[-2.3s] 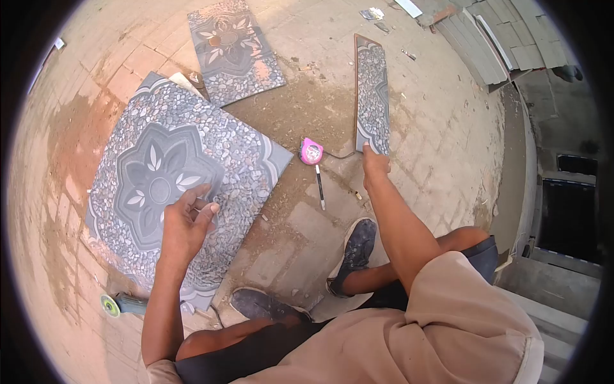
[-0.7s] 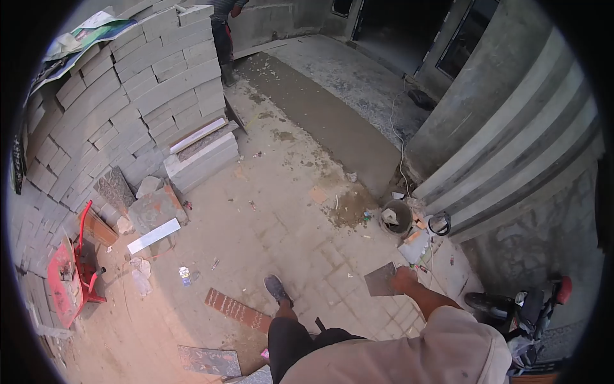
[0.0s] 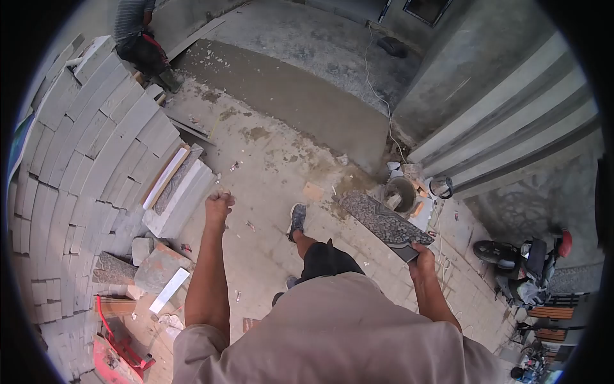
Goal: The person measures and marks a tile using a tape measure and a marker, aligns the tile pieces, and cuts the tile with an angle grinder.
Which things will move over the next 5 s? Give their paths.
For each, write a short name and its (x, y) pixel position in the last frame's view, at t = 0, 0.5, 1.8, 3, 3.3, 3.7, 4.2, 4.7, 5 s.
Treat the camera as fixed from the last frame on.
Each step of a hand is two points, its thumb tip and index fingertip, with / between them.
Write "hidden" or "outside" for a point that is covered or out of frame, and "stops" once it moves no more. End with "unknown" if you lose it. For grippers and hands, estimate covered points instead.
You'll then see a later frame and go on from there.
wide pebble-patterned tile strip: (386, 223) (300, 79) outside (367, 28) stops
left hand: (229, 193)/(230, 196) (267, 68)/(279, 77) outside (354, 22)/(354, 23) stops
right hand: (413, 241)/(413, 235) (354, 108)/(351, 103) outside (368, 26)/(370, 26) stops

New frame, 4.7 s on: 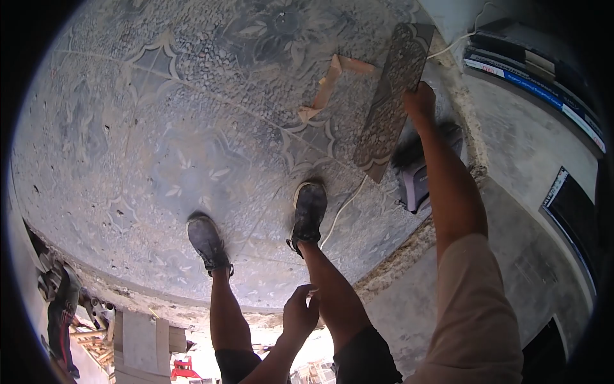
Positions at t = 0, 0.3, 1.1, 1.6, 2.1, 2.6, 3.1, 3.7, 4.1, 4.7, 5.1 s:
wide pebble-patterned tile strip: (393, 101) (393, 101) (420, 313) outside outside outside outside (245, 370) (247, 348) (246, 342) (245, 342)
left hand: (317, 295)/(314, 287) (316, 295)/(314, 287) outside outside outside outside (272, 378)/(272, 375) outside/(274, 383) (269, 372)/(271, 370) stops
right hand: (406, 90)/(410, 90) (406, 89)/(411, 88) (448, 335)/(447, 324) outside outside outside outside (240, 372)/(239, 371) (246, 350)/(243, 348) (243, 344)/(242, 342) (244, 344)/(243, 341)

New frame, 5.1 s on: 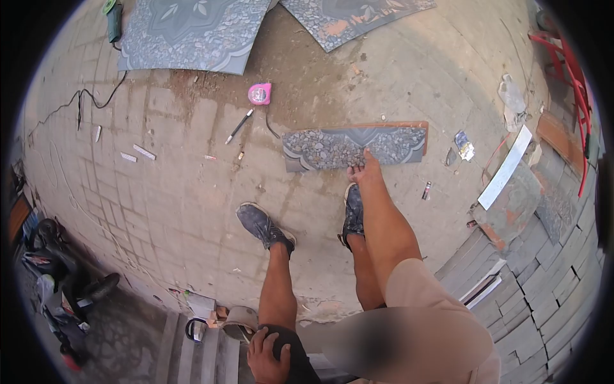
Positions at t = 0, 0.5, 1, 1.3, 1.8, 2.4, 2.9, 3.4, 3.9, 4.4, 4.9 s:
wide pebble-patterned tile strip: (355, 147) (362, 139) (360, 92) (357, 92) stops
tile strip with reddish-brown back: (389, 124) (408, 104) hidden hidden hidden hidden hidden hidden hidden hidden hidden
narrow pebble-patterned tile strip: hidden hidden hidden hidden hidden (138, 9) (138, 9) (138, 9) (138, 9) (139, 11) (122, 26)
left hand: (290, 348)/(277, 336) (292, 347)/(280, 336) (289, 345)/(276, 333) (286, 346)/(273, 331) (259, 345)/(248, 333) (193, 382)/(188, 361) unknown
right hand: (366, 147)/(362, 154) (376, 139)/(379, 139) (371, 90)/(373, 89) (367, 90)/(372, 91) (368, 137)/(370, 125) (243, 360)/(254, 341) (74, 342)/(77, 346) (49, 175)/(54, 176) (119, 102)/(125, 99) (133, 101)/(140, 95) (128, 105)/(134, 99)

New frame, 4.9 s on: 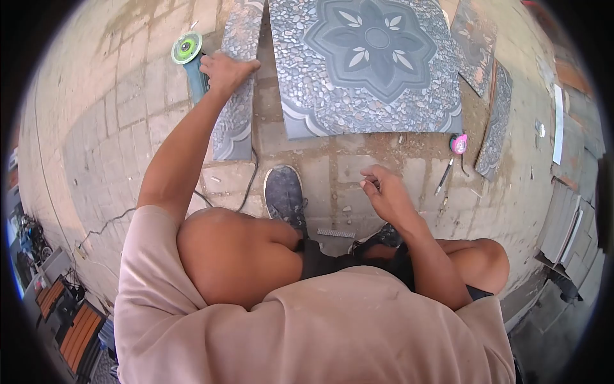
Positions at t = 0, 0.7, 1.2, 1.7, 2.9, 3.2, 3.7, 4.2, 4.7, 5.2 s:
narrow pebble-patterned tile strip: (238, 77) (306, 50) (313, 61) (306, 54) (318, 61) (317, 62) (318, 63) (317, 52) stops
left hand: (256, 67)/(216, 61) (326, 27)/(281, 23) (332, 38)/(278, 27) (305, 27)/(274, 34) (332, 15)/(283, 6) stops
right hand: (366, 183)/(366, 174) (320, 138)/(316, 141) (326, 135)/(322, 140) (384, 122)/(383, 126) (335, 134)/(332, 139) (338, 133)/(336, 138) (343, 132)/(341, 137) stops

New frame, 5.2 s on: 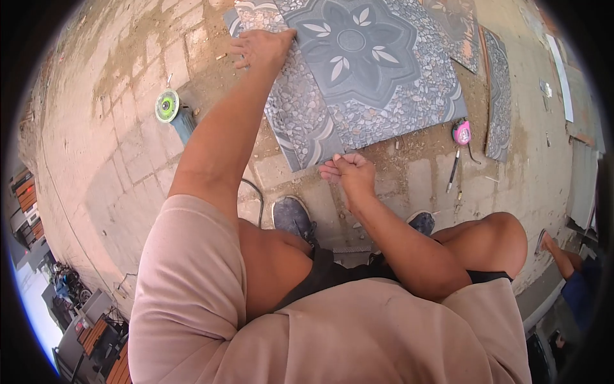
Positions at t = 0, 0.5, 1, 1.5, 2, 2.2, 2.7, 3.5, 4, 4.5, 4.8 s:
teal angle grinder with green disc: (179, 119) (179, 119) (179, 119) (179, 119) (179, 119) (179, 119) (179, 119) (179, 119) (176, 117) (186, 162) (217, 148)
left hand: (294, 33)/(240, 40) (295, 33)/(238, 39) (295, 34)/(240, 40) (295, 34)/(243, 39) (293, 33)/(242, 39) (294, 33)/(241, 39) (295, 34)/(245, 40) (217, 85)/(200, 89) (194, 123)/(198, 124) (194, 177)/(204, 158) (212, 183)/(200, 154)
right hand: (336, 155)/(336, 160) (336, 155)/(336, 159) (336, 155)/(337, 160) (336, 155)/(337, 160) (336, 155)/(336, 159) (336, 155)/(337, 160) (337, 154)/(337, 161) (330, 178)/(329, 184) (314, 187)/(319, 197) (212, 233)/(230, 166) (219, 221)/(234, 171)

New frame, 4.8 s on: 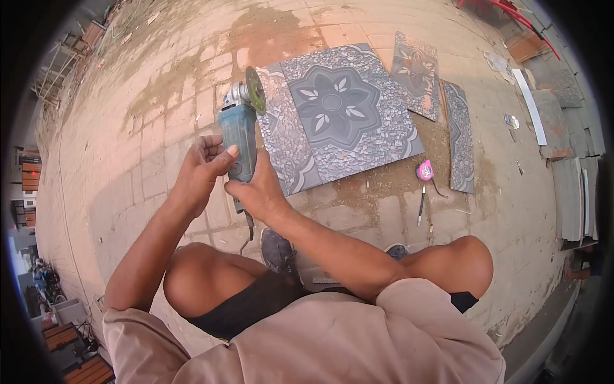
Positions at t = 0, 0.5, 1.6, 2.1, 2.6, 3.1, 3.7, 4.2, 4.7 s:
teal angle grinder with green disc: (239, 134) (287, 129) (350, 130) (350, 127) (336, 109) (277, 75) (268, 70) stops
left hand: (231, 150)/(226, 141) (272, 187)/(285, 156) (282, 138)/(277, 109) (288, 140)/(285, 103) (288, 141)/(281, 104) (285, 142)/(276, 111) (287, 141)/(277, 107) (287, 141)/(277, 108) (286, 141)/(276, 112)
right hand: (227, 181)/(243, 157) (284, 130)/(276, 137) (334, 143)/(337, 144) (336, 141)/(344, 141) (324, 125)/(331, 124) (272, 93)/(282, 88) (262, 85)/(269, 80) (262, 88)/(269, 84) (265, 90)/(269, 87)

